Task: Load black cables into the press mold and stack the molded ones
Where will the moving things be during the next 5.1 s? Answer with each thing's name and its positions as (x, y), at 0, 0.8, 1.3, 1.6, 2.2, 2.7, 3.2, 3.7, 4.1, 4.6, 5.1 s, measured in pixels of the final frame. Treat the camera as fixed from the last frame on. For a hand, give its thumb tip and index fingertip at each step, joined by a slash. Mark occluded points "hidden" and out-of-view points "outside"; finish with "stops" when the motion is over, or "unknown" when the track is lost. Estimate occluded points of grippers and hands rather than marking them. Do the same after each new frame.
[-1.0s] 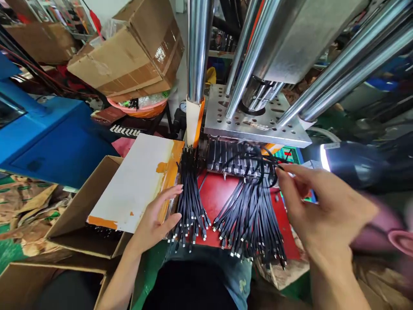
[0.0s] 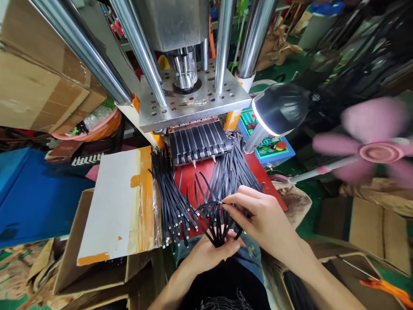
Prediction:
bundle of molded black cables: (216, 220) (236, 251) (173, 223) (132, 209) (128, 196) stops
pair of flat black cables: hidden hidden hidden hidden hidden (198, 215) (212, 232) (211, 207) (205, 209) (187, 200) (168, 149)
left hand: (241, 242)/(239, 249) (249, 288)/(249, 303) (163, 266)/(174, 263) (130, 233)/(137, 228) (179, 260)/(181, 245) (200, 244)/(209, 253) (212, 232)/(230, 243) (210, 214)/(211, 203) (214, 208)/(213, 223) (187, 163)/(189, 169) (169, 147)/(172, 140)
right hand: (226, 202)/(223, 209) (283, 246)/(269, 246) (157, 205)/(162, 212) (132, 187)/(139, 188) (184, 259)/(190, 279) (222, 231)/(219, 242) (231, 279)/(220, 270) (209, 218)/(214, 231) (206, 223)/(206, 235) (195, 236)/(203, 247) (162, 143)/(179, 148)

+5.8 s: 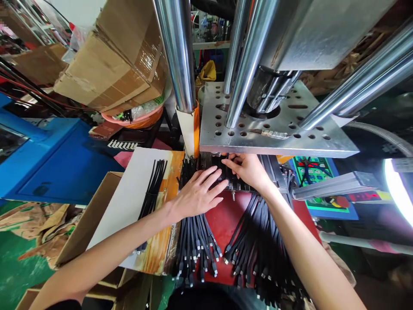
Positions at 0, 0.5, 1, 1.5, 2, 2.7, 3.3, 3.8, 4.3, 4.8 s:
pair of flat black cables: hidden hidden hidden (204, 231) (204, 273) (254, 308) (259, 277) (267, 287) (238, 265) (242, 176)
left hand: (220, 196)/(226, 182) (227, 200)/(226, 174) (222, 159)/(219, 153) (195, 230)/(200, 218) (207, 262)/(213, 274) outside (272, 283)/(267, 271) (279, 284)/(277, 282) (260, 237)/(252, 246) (224, 154)/(226, 150)
right hand: (219, 158)/(223, 159) (238, 177)/(225, 168) (232, 147)/(225, 143) (214, 233)/(211, 234) outside outside (248, 294)/(242, 306) (264, 284)/(261, 290) (227, 261)/(235, 283) (241, 181)/(253, 195)

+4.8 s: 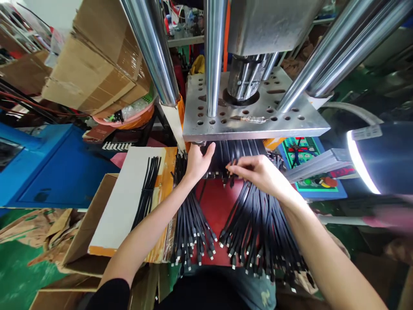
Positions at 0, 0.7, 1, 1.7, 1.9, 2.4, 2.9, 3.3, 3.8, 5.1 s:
pair of flat black cables: (227, 164) (226, 157) (227, 156) (225, 159) (222, 160) (222, 154) stops
pair of flat black cables: hidden hidden hidden hidden hidden hidden (202, 252) (235, 260) (253, 267) (233, 240)
left hand: (212, 145)/(214, 142) (226, 184)/(228, 170) (231, 189)/(229, 168) (225, 143)/(223, 142) (225, 140)/(224, 138) (187, 264)/(194, 255) (212, 241)/(214, 246) (237, 252)/(246, 268) (237, 309)/outside (258, 234)/(244, 242)
right hand: (225, 168)/(239, 180) (223, 154)/(222, 152) (234, 156)/(227, 155) (231, 135)/(223, 131) (231, 134)/(225, 127) (208, 224)/(205, 227) (250, 239)/(253, 247) (241, 289)/outside (243, 265)/(233, 276) (223, 246)/(233, 268)

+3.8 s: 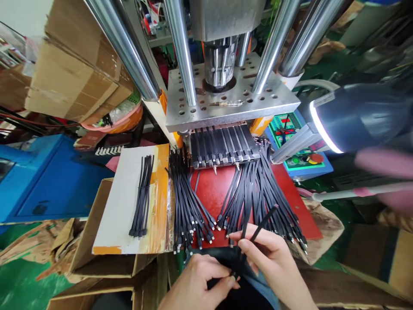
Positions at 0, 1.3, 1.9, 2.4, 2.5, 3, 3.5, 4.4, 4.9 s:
pair of flat black cables: (247, 241) (224, 218) (232, 145) (227, 143) (227, 143) (228, 142) (231, 148) (225, 144) (225, 144)
pair of flat black cables: hidden hidden hidden hidden hidden hidden hidden (205, 224) (227, 232)
left hand: (234, 279)/(242, 294) (239, 204)/(230, 215) (218, 139)/(219, 133) (227, 164)/(233, 156) (232, 168)/(234, 155) (241, 174)/(234, 151) (228, 137)/(224, 132) (198, 247)/(204, 231) (229, 232)/(231, 247)
right hand: (234, 238)/(228, 251) (217, 226)/(228, 244) (228, 141)/(242, 151) (224, 138)/(228, 142) (225, 139)/(224, 137) (242, 148)/(231, 147) (232, 127)/(224, 125) (213, 229)/(211, 234) (247, 250)/(242, 271)

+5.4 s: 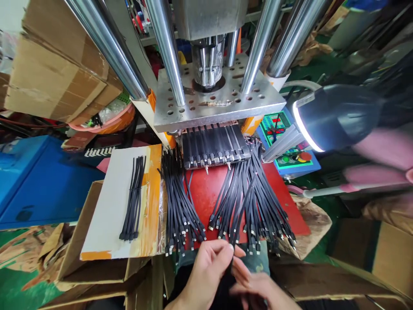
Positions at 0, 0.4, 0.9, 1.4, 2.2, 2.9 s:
pair of flat black cables: (234, 241) (243, 223) (235, 223) (234, 221) (234, 143) (238, 140)
left hand: (232, 244)/(245, 256) (234, 241)/(232, 224) (239, 216)/(243, 223) (246, 223)/(240, 228) (225, 133)/(224, 138) (237, 168)/(237, 154)

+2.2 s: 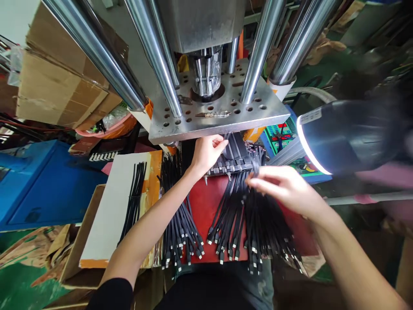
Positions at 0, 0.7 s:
left hand: (226, 142)/(224, 148) (238, 179)/(238, 164)
right hand: (245, 183)/(259, 196) (233, 147)/(237, 148)

